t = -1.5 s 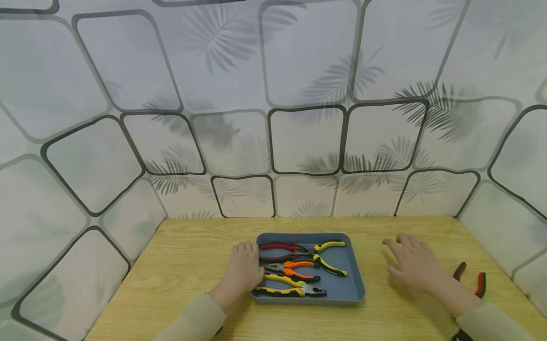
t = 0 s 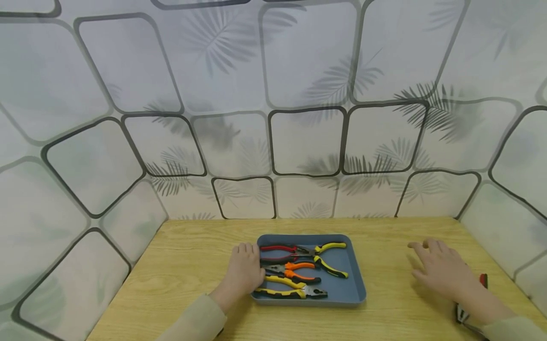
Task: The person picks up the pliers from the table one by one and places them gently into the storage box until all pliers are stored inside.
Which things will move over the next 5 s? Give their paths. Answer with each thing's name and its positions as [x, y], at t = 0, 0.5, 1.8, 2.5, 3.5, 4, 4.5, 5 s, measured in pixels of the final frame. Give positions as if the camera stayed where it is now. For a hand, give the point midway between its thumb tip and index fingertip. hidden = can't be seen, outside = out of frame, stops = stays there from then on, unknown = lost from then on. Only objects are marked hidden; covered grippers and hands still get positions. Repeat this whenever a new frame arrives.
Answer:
right hand: [409, 257] [417, 258] [436, 268] [442, 273] [451, 277] [453, 280] stops

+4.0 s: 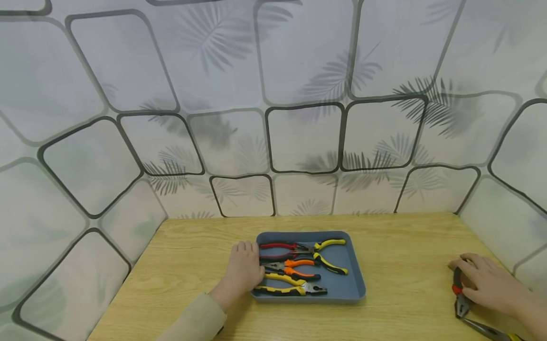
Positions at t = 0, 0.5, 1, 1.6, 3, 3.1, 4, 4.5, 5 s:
red and black combination pliers: [462, 294] [462, 294] [464, 293] [465, 293] [457, 286] [456, 286] [450, 278] [447, 275] [442, 272]
right hand: [452, 276] [455, 280] [453, 277] [461, 283] [463, 284] [462, 284] [458, 280] [455, 279] [449, 271]

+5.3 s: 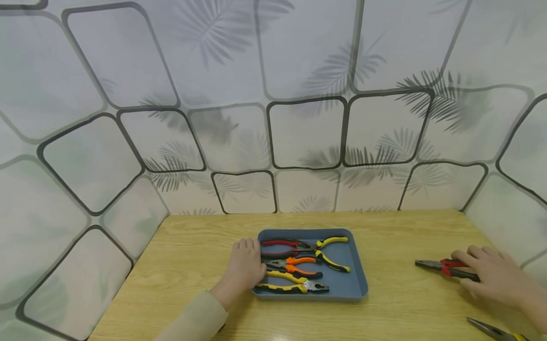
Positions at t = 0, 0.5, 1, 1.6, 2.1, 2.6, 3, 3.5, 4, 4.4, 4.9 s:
red and black combination pliers: [446, 267] [444, 264] [440, 259] [432, 256] [424, 254] [414, 253] [407, 253] [397, 251] [389, 251] [380, 250] [368, 251]
right hand: [451, 267] [450, 265] [444, 261] [436, 258] [428, 257] [421, 256] [413, 256] [404, 253] [395, 252] [387, 251] [376, 249]

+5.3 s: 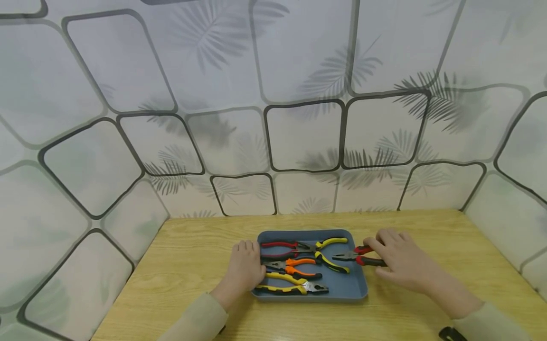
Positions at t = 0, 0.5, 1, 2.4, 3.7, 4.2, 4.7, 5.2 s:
red and black combination pliers: [360, 257] [353, 259] [345, 264] [330, 273] [319, 281] stops
right hand: [368, 255] [360, 258] [354, 260] [338, 270] [327, 276] [326, 271] stops

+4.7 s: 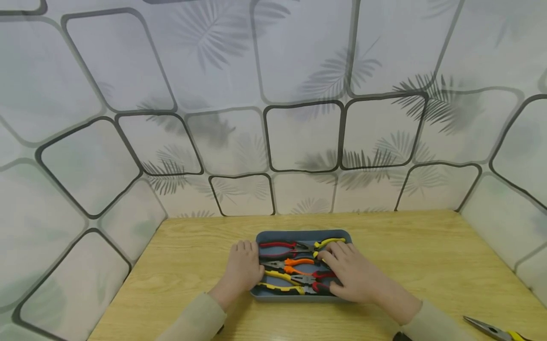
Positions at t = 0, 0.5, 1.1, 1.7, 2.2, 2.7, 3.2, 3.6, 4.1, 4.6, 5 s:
right hand: [324, 268] [326, 270] [328, 271] [334, 271] [339, 268] [345, 267] [350, 267] [354, 266] [360, 266] [367, 267] [375, 269]

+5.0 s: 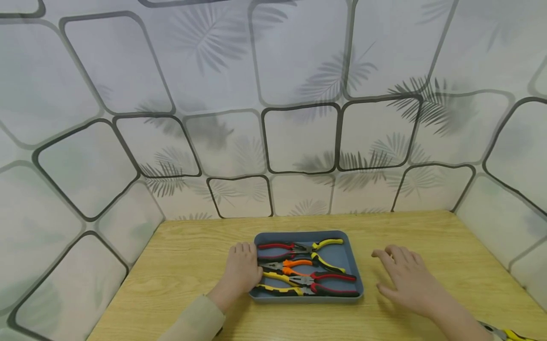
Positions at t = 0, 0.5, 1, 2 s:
right hand: [373, 269] [381, 269] [396, 267] [426, 275]

